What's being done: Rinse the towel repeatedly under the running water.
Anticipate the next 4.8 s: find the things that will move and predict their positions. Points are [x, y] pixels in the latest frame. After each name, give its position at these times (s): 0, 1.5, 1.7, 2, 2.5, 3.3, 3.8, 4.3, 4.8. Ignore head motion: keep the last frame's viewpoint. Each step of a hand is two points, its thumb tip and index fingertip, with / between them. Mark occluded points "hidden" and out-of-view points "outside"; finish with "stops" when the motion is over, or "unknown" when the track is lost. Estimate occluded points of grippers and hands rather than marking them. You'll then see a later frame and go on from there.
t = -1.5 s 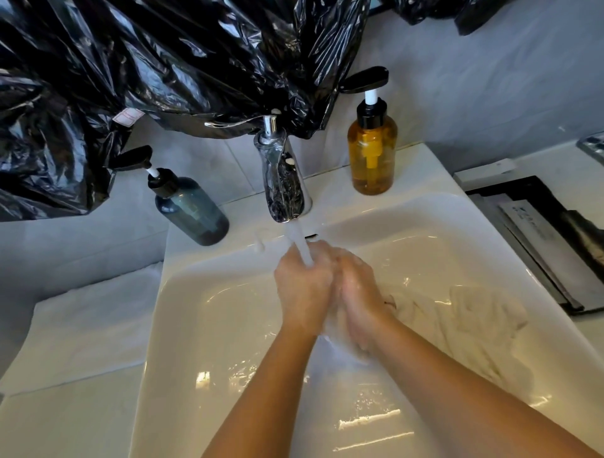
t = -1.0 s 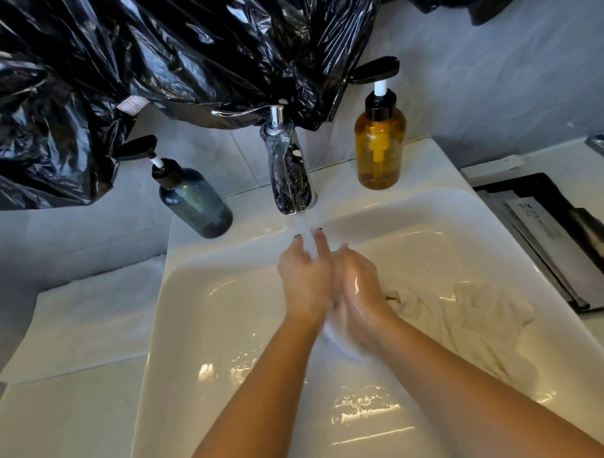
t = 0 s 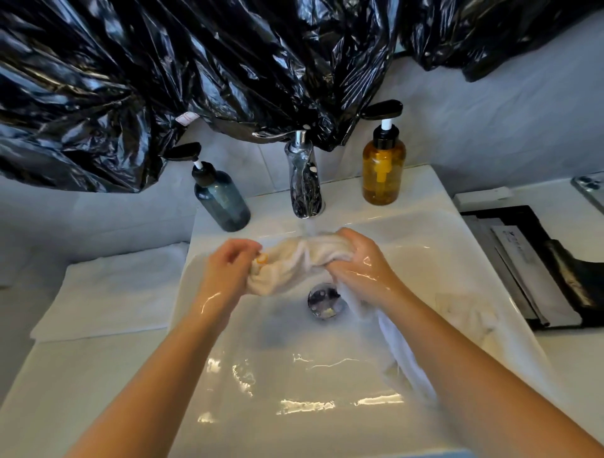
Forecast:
white towel with orange logo: [354, 297] [334, 324] [333, 309] [331, 320] [350, 315] [346, 321] [352, 295] [335, 297] [328, 309]
left hand: [252, 250]/[262, 246] [322, 243]/[318, 257] [300, 235]/[304, 248] [311, 229]/[309, 246] [282, 230]/[266, 241] [303, 273]/[307, 261] [322, 248]/[321, 248] [320, 242]/[322, 248] [303, 258]/[272, 285]
right hand: [318, 262]/[331, 253] [317, 255]/[314, 257] [331, 243]/[314, 252] [312, 246]/[306, 266] [324, 279]/[325, 271] [319, 299]/[316, 273] [330, 240]/[321, 240] [314, 245]/[298, 263] [318, 256]/[315, 262]

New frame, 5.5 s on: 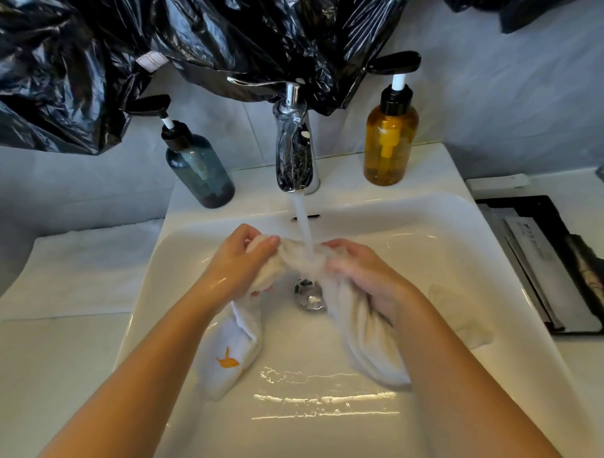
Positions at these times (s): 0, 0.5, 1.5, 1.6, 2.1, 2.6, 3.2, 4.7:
white towel with orange logo: [340, 297] [328, 307] [321, 308] [324, 304] [347, 278] [325, 291] [331, 300] [311, 277]
left hand: [278, 234]/[270, 243] [297, 237]/[298, 251] [294, 244]/[297, 236] [304, 239]/[305, 246] [282, 242]/[279, 241] [298, 238]/[294, 264] [306, 235]/[314, 226] [280, 265]/[271, 266]
right hand: [316, 266]/[314, 252] [316, 243]/[309, 249] [304, 243]/[293, 257] [308, 241]/[294, 252] [334, 239]/[319, 245] [326, 235]/[305, 251] [328, 227]/[304, 247] [318, 243]/[305, 266]

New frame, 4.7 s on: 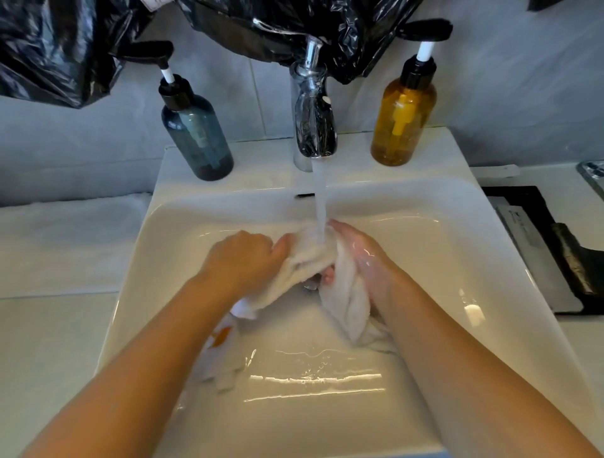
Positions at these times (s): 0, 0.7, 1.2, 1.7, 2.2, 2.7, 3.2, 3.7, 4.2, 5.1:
white towel with orange logo: [316, 257] [303, 236] [322, 271] [319, 264] [329, 264] [315, 239] [321, 253] [323, 240] [283, 235] outside
left hand: [283, 244]/[271, 246] [296, 207]/[291, 210] [303, 206]/[311, 221] [304, 190]/[307, 205] [324, 253]/[320, 222] [309, 219]/[308, 195] [304, 194]/[304, 218] [300, 278]/[276, 238] [246, 210]/[248, 172] unknown
right hand: [324, 222]/[314, 244] [324, 249]/[323, 225] [321, 222]/[314, 231] [307, 218]/[291, 236] [335, 234]/[329, 244] [339, 213]/[326, 204] [335, 203]/[307, 227] [367, 186]/[342, 210] [369, 277]/[371, 257] outside

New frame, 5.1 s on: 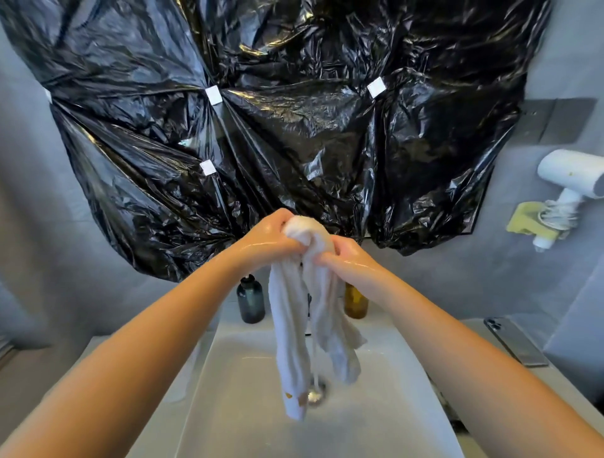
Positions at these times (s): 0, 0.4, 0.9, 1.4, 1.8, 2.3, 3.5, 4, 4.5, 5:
white towel with orange logo: [310, 269] [311, 269] [327, 289] [297, 336] [318, 355] [319, 373] [316, 369] stops
left hand: [309, 247]/[306, 228] [321, 224]/[335, 199] [344, 236]/[366, 213] [238, 354]/[244, 319] [315, 339]/[312, 323] [310, 349]/[315, 345] [297, 328]/[304, 330] [319, 336]/[317, 336] [311, 322]/[309, 330] [329, 336]/[326, 330]
right hand: [312, 259]/[303, 250] [304, 281]/[304, 253] [292, 330]/[302, 318] [315, 348]/[308, 322] [314, 336]/[310, 319] [325, 362]/[318, 356] [321, 375]/[307, 373] [309, 391]/[307, 381] [311, 390]/[311, 385] [322, 377]/[310, 382]

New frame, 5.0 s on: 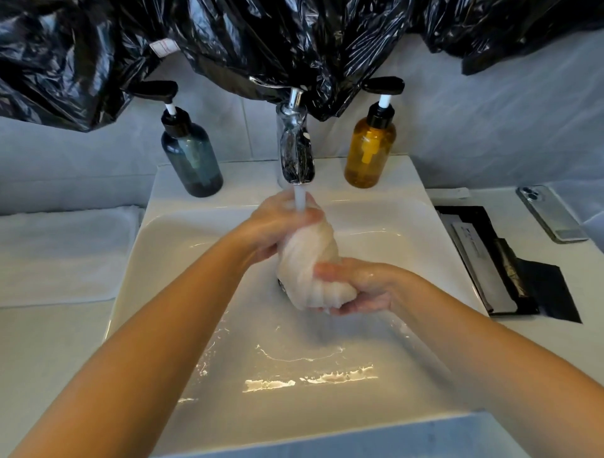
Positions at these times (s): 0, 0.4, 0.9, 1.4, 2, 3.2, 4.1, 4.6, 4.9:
white towel with orange logo: [307, 260] [302, 259] [296, 240] [306, 244] [298, 245] [283, 245] [289, 232] [296, 227] [294, 231]
left hand: [325, 215]/[320, 205] [317, 208]/[307, 201] [313, 269]/[295, 226] [329, 271]/[301, 226] [312, 289]/[274, 227] [289, 271]/[260, 230] [261, 258]/[256, 221] [273, 248]/[268, 194] [285, 256]/[275, 219]
right hand: [317, 284]/[295, 280] [282, 272]/[289, 276] [316, 216]/[295, 234] [310, 206]/[304, 213] [305, 209]/[297, 213] [293, 226]/[301, 211] [303, 212]/[311, 201] [316, 203]/[313, 196] [307, 207]/[313, 200]

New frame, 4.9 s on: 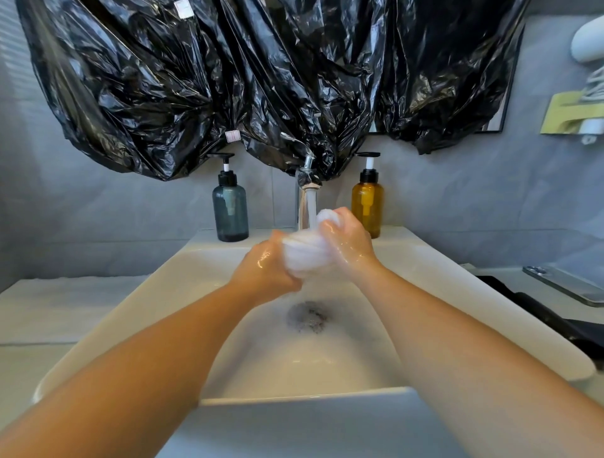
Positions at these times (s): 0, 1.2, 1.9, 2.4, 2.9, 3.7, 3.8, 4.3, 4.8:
white towel with orange logo: [307, 250] [311, 245] [314, 244] [299, 247] [294, 248] [310, 242] [307, 244] [306, 242] [309, 250]
left hand: [298, 280]/[290, 244] [307, 276]/[299, 245] [316, 295]/[322, 272] [289, 280]/[278, 247] [289, 281]/[274, 244] [313, 269]/[293, 239] [312, 271]/[289, 243] [306, 285]/[308, 270] [318, 253]/[306, 234]
right hand: [318, 218]/[322, 219] [316, 210]/[319, 219] [317, 212]/[315, 216] [312, 212]/[315, 216] [297, 216]/[304, 213] [325, 199]/[330, 207] [319, 205]/[326, 208] [311, 199]/[316, 197] [297, 212]/[316, 209]

